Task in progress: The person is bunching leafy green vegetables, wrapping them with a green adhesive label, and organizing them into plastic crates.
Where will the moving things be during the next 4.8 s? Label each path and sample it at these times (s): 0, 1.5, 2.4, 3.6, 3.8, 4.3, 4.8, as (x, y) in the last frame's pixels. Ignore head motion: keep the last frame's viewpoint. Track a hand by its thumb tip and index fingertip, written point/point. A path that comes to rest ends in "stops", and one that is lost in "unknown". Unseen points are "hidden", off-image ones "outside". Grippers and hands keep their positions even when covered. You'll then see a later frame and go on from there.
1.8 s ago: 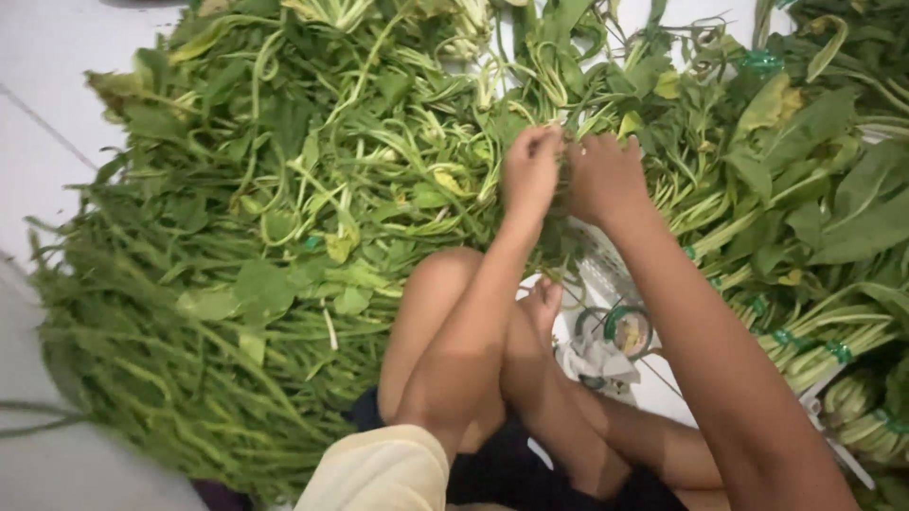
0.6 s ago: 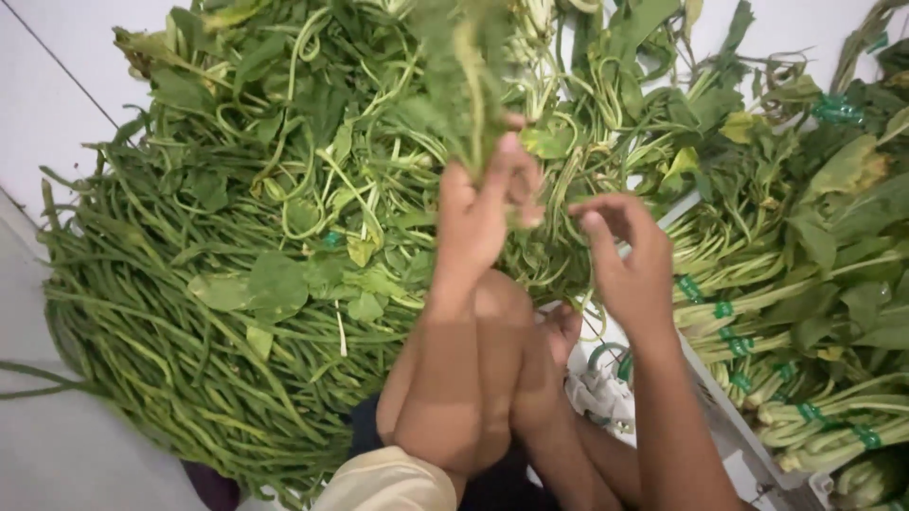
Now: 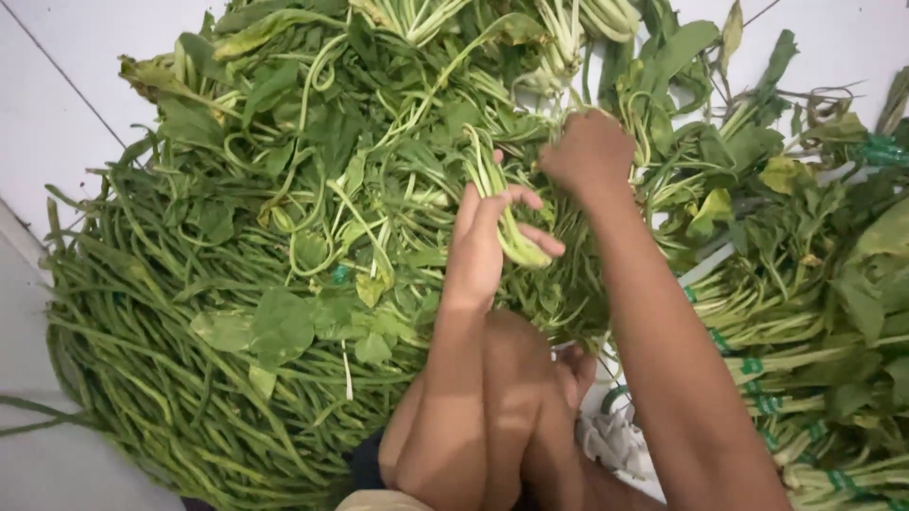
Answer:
slender leafy green stalk: (500, 206) (388, 184) (335, 212) (368, 192) (366, 189) (375, 177) (410, 174)
thick pale green stalk: hidden hidden hidden (437, 189) (437, 189) (434, 176) (456, 188)
left hand: (501, 190)/(519, 184) (389, 188)/(387, 170) (337, 225)/(333, 189) (372, 187)/(370, 180) (373, 188)/(370, 180) (393, 173)/(358, 168) (459, 193)/(402, 156)
right hand: (555, 146)/(572, 141) (521, 235)/(531, 209) (441, 228)/(429, 219) (441, 211)/(444, 186) (453, 225)/(444, 186) (440, 192)/(447, 159) (467, 199)/(455, 163)

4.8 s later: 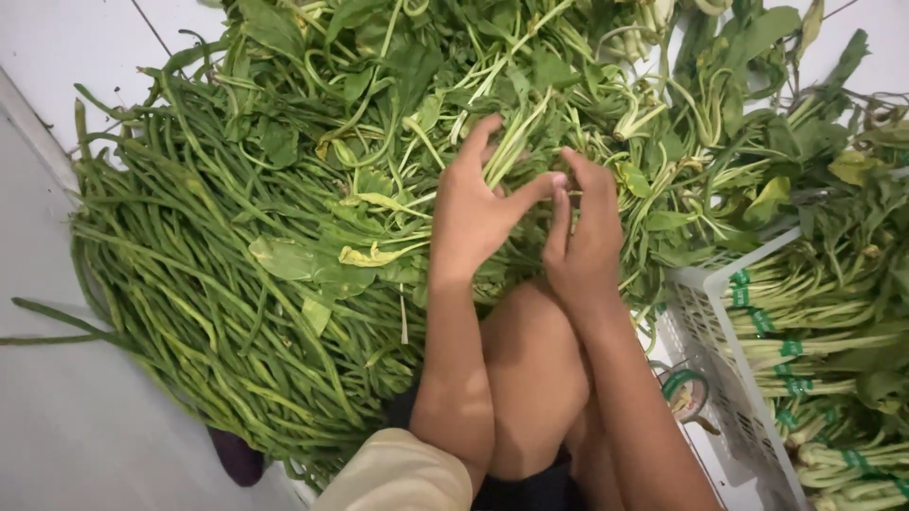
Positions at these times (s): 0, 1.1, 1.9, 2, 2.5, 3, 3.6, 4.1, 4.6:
slender leafy green stalk: (508, 142) (524, 132) (802, 370) (789, 369) (712, 407) (794, 496) (625, 493) outside outside
thick pale green stalk: (557, 168) (786, 275) outside outside (797, 438) (822, 506) outside outside outside
left hand: (562, 174)/(498, 122) (532, 152)/(500, 114) (822, 364)/(794, 298) (820, 354)/(786, 297) (721, 384)/(728, 354) outside/(809, 478) outside outside outside
right hand: (564, 182)/(566, 140) (863, 349)/(908, 351) outside outside outside outside outside outside outside/(670, 488)

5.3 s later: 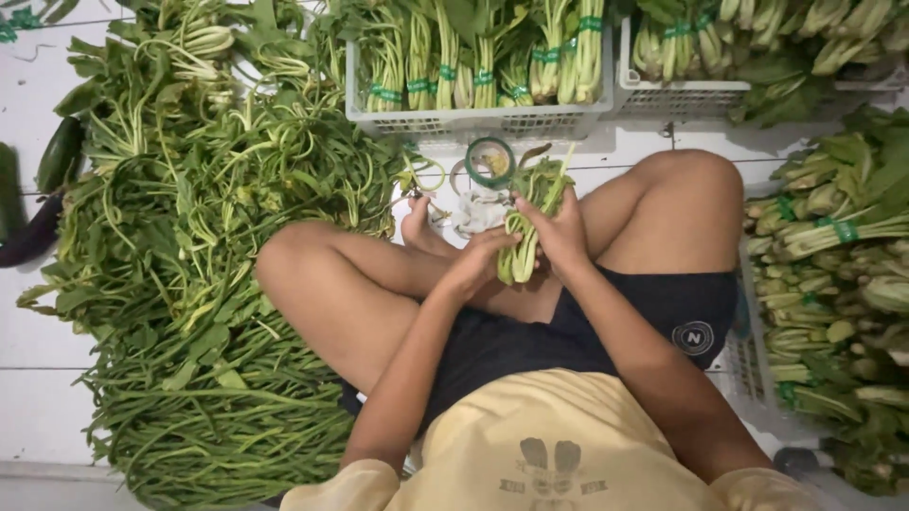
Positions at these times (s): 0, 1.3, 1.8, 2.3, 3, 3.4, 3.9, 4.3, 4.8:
slender leafy green stalk: (517, 238) (470, 192) (455, 194) (462, 191) (442, 83) (447, 102) (412, 95) (361, 94) (336, 86)
thick pale green stalk: (533, 227) (508, 202) (509, 191) (501, 183) (465, 73) (476, 89) (441, 87) (401, 95) (375, 80)
left hand: (524, 235)/(529, 232) (473, 204)/(483, 214) (464, 203)/(474, 212) (471, 207)/(471, 205) (459, 82)/(434, 74) (468, 108)/(452, 88) (440, 100)/(426, 93) (384, 87)/(375, 92) (367, 80)/(352, 82)
right hand: (513, 204)/(540, 187) (509, 214)/(514, 216) (512, 200)/(508, 198) (497, 210)/(498, 194) (498, 127)/(485, 124) (503, 181)/(500, 180) (478, 150)/(467, 155) (419, 141)/(421, 140) (394, 125)/(393, 126)

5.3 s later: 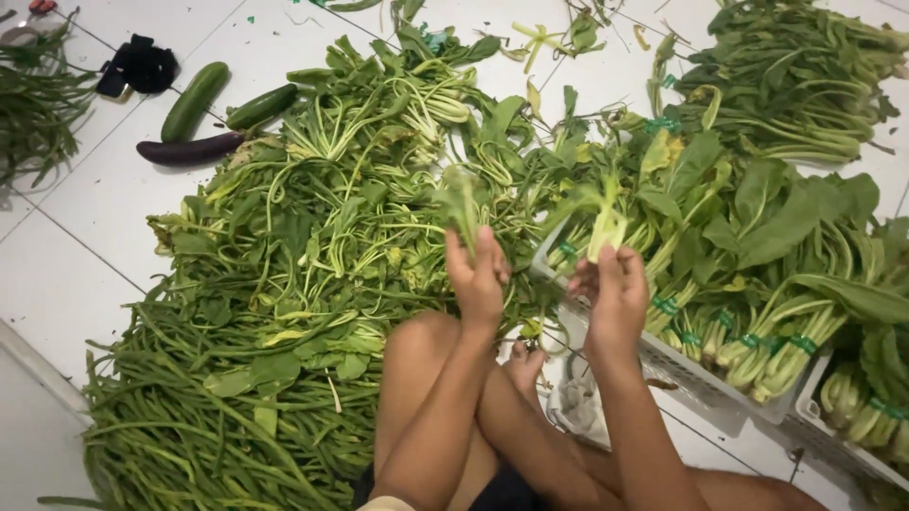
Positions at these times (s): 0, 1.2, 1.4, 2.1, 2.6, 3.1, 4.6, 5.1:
slender leafy green stalk: (463, 210) (514, 225) (522, 224) (418, 196) (405, 210) (397, 225) hidden hidden
thick pale green stalk: (605, 227) (382, 278) stops
greens with wilted yellow-brown leaves: hidden hidden hidden hidden (441, 140) (446, 132) (403, 212) (429, 202)
left hand: (479, 225)/(481, 213) (518, 235)/(521, 216) (516, 229)/(524, 215) (446, 205)/(394, 200) (432, 221)/(389, 223) (409, 236)/(386, 250) (430, 224)/(433, 213) (452, 214)/(463, 204)
right hand: (611, 248)/(599, 249) (545, 272)/(534, 270) (559, 256)/(534, 257) (550, 203)/(528, 207) (466, 185)/(467, 184) (445, 177)/(449, 132) (461, 270)/(447, 248) (468, 235)/(479, 221)

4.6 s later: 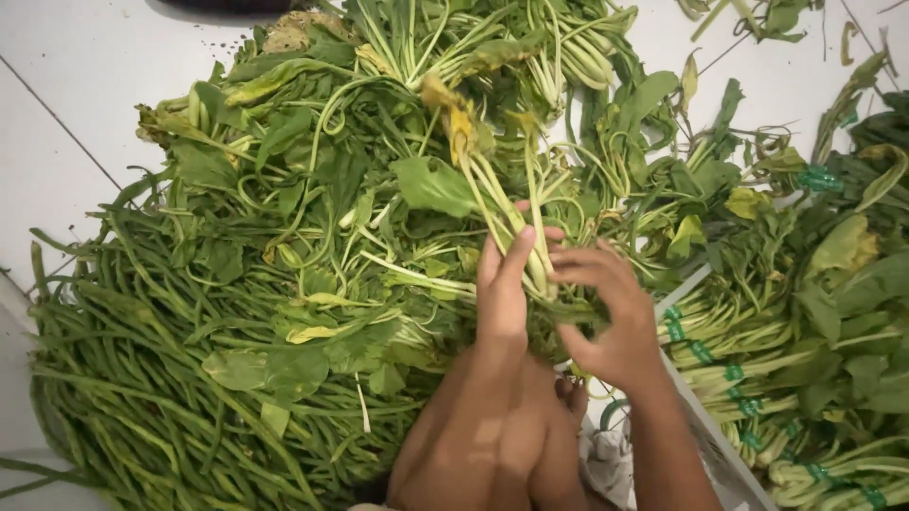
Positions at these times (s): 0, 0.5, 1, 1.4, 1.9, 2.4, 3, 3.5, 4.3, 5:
greens with wilted yellow-brown leaves: (504, 206) (549, 209) (651, 258) (686, 269) (779, 418) (667, 434) (632, 429) (636, 417) (638, 398) (640, 462)
crumpled white cloth: (608, 454) (608, 454) (608, 454) (608, 454) (608, 454) (619, 494) outside outside outside outside
green tape roll: (656, 436) (656, 436) (656, 436) (656, 436) (656, 436) (656, 436) (656, 436) (656, 436) (661, 429) outside
left hand: (527, 229)/(526, 206) (565, 230)/(575, 214) (662, 316)/(679, 297) (666, 322)/(672, 306) (730, 432)/(732, 415) (632, 449)/(628, 431) (609, 439)/(618, 429) (607, 440)/(610, 408) (615, 417)/(608, 414) (641, 490)/(626, 459)
right hand: (551, 305)/(550, 278) (571, 260)/(586, 243) (648, 333)/(629, 302) (657, 406)/(647, 388) (592, 481)/(621, 453) (584, 487)/(594, 473) outside (625, 510)/outside (615, 453)/(626, 435) outside

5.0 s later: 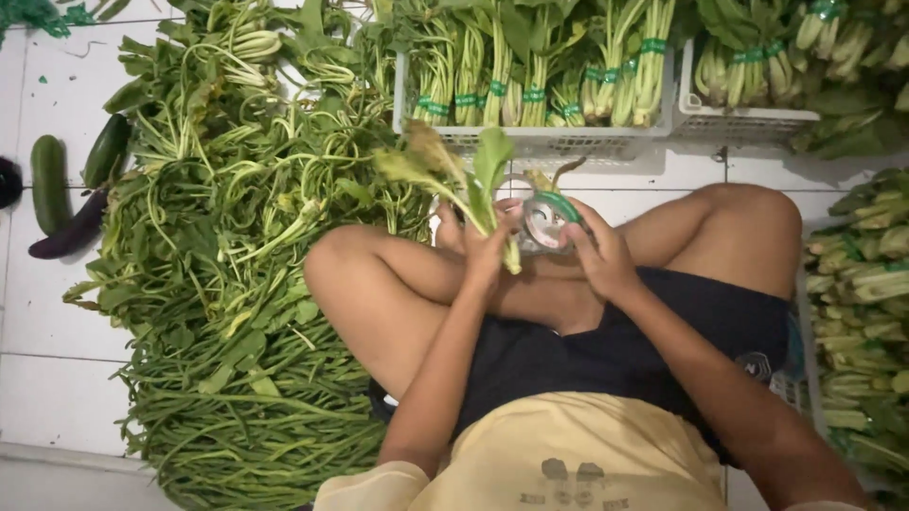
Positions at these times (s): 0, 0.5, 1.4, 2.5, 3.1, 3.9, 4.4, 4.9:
greens with wilted yellow-brown leaves: (476, 199) (507, 208) (529, 228) (514, 218) (504, 212) (463, 189) stops
crumpled white cloth: (537, 234) (537, 234) (537, 234) (537, 234) (537, 234) (537, 234) (537, 234) (489, 256)
green tape roll: (550, 220) (562, 247) (575, 237) (557, 269) (555, 248) (598, 213) (594, 192) (594, 192)
thin green tape roll: hidden hidden hidden hidden hidden hidden (507, 199) (540, 219)
left hand: (519, 213)/(504, 208) (534, 239)/(531, 226) (572, 261)/(541, 262) (553, 243)/(538, 240) (538, 241)/(527, 234) (497, 206)/(482, 211) (496, 193)/(485, 201) (504, 209)/(495, 220)
right hand: (569, 225)/(562, 200) (605, 231)/(590, 228) (589, 237)/(599, 211) (551, 279)/(558, 271) (592, 247)/(587, 229) (579, 228)/(615, 191) (523, 223)/(505, 197) (534, 241)/(535, 194)

